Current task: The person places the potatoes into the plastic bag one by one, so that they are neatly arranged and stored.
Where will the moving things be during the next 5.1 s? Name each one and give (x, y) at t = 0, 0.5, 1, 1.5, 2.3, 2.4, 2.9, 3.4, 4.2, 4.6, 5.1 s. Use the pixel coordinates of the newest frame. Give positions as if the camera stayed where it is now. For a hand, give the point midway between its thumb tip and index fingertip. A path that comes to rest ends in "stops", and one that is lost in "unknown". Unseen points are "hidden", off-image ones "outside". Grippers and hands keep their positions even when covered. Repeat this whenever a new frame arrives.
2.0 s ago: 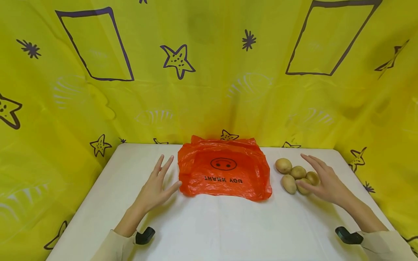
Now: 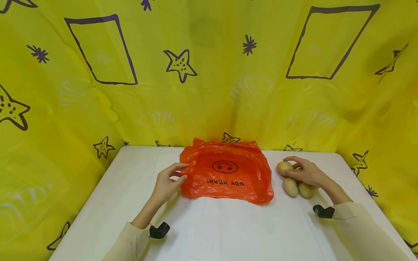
small yellow potato: (285, 169) (284, 169) (287, 167) (291, 165) (293, 168) (292, 168) (290, 171) (285, 173) (264, 182) (255, 183) (240, 185)
right hand: (287, 167) (286, 167) (289, 165) (293, 165) (295, 169) (295, 169) (293, 173) (287, 175) (267, 183) (257, 184) (242, 186)

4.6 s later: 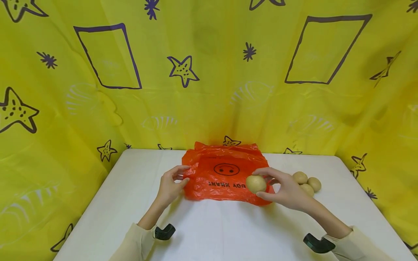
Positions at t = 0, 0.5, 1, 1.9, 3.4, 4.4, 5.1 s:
small yellow potato: (256, 184) (242, 186) (227, 182) (212, 175) (206, 173) stops
right hand: (259, 185) (243, 188) (228, 184) (212, 176) (207, 173) (212, 178) (218, 187)

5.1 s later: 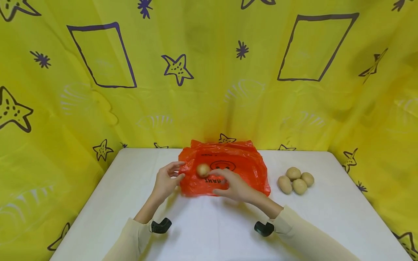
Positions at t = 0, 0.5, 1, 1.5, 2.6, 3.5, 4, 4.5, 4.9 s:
right hand: (213, 184) (226, 185) (244, 181) (255, 178) (284, 173) (293, 168) (295, 172) stops

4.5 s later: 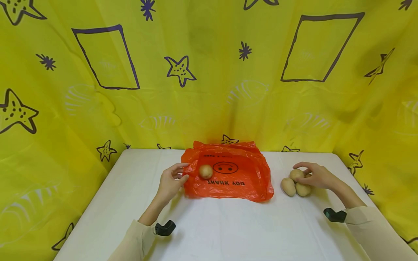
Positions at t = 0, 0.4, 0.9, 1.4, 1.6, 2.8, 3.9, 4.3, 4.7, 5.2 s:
small yellow potato: (297, 175) (297, 176) (296, 175) (298, 172) (299, 172) (296, 172) (283, 177) (278, 179) (272, 180) (262, 179)
right hand: (298, 175) (298, 176) (297, 175) (299, 172) (300, 172) (298, 174) (285, 180) (279, 181) (274, 182) (265, 181)

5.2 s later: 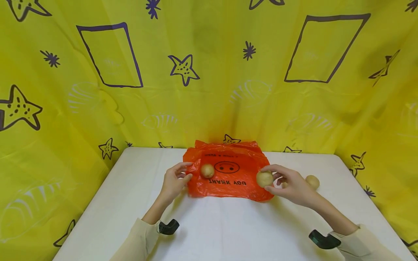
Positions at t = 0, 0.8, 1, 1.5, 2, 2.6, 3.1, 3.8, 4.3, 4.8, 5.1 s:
small yellow potato: (265, 179) (251, 178) (246, 178) (234, 177) (227, 174) (224, 172) (222, 170) stops
right hand: (267, 181) (253, 180) (248, 180) (235, 178) (227, 175) (225, 171) (223, 169) (221, 169) (221, 169) (223, 170) (224, 174)

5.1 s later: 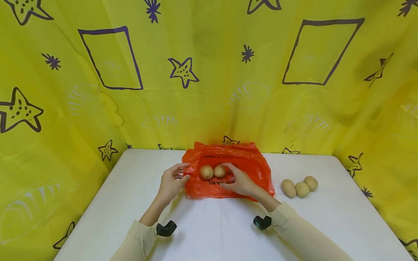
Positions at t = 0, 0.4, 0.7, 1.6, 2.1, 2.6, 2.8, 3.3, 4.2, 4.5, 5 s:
right hand: (223, 175) (226, 180) (226, 182) (231, 188) (247, 184) (263, 181) (271, 180) (294, 178) (316, 176) (319, 177) (318, 180)

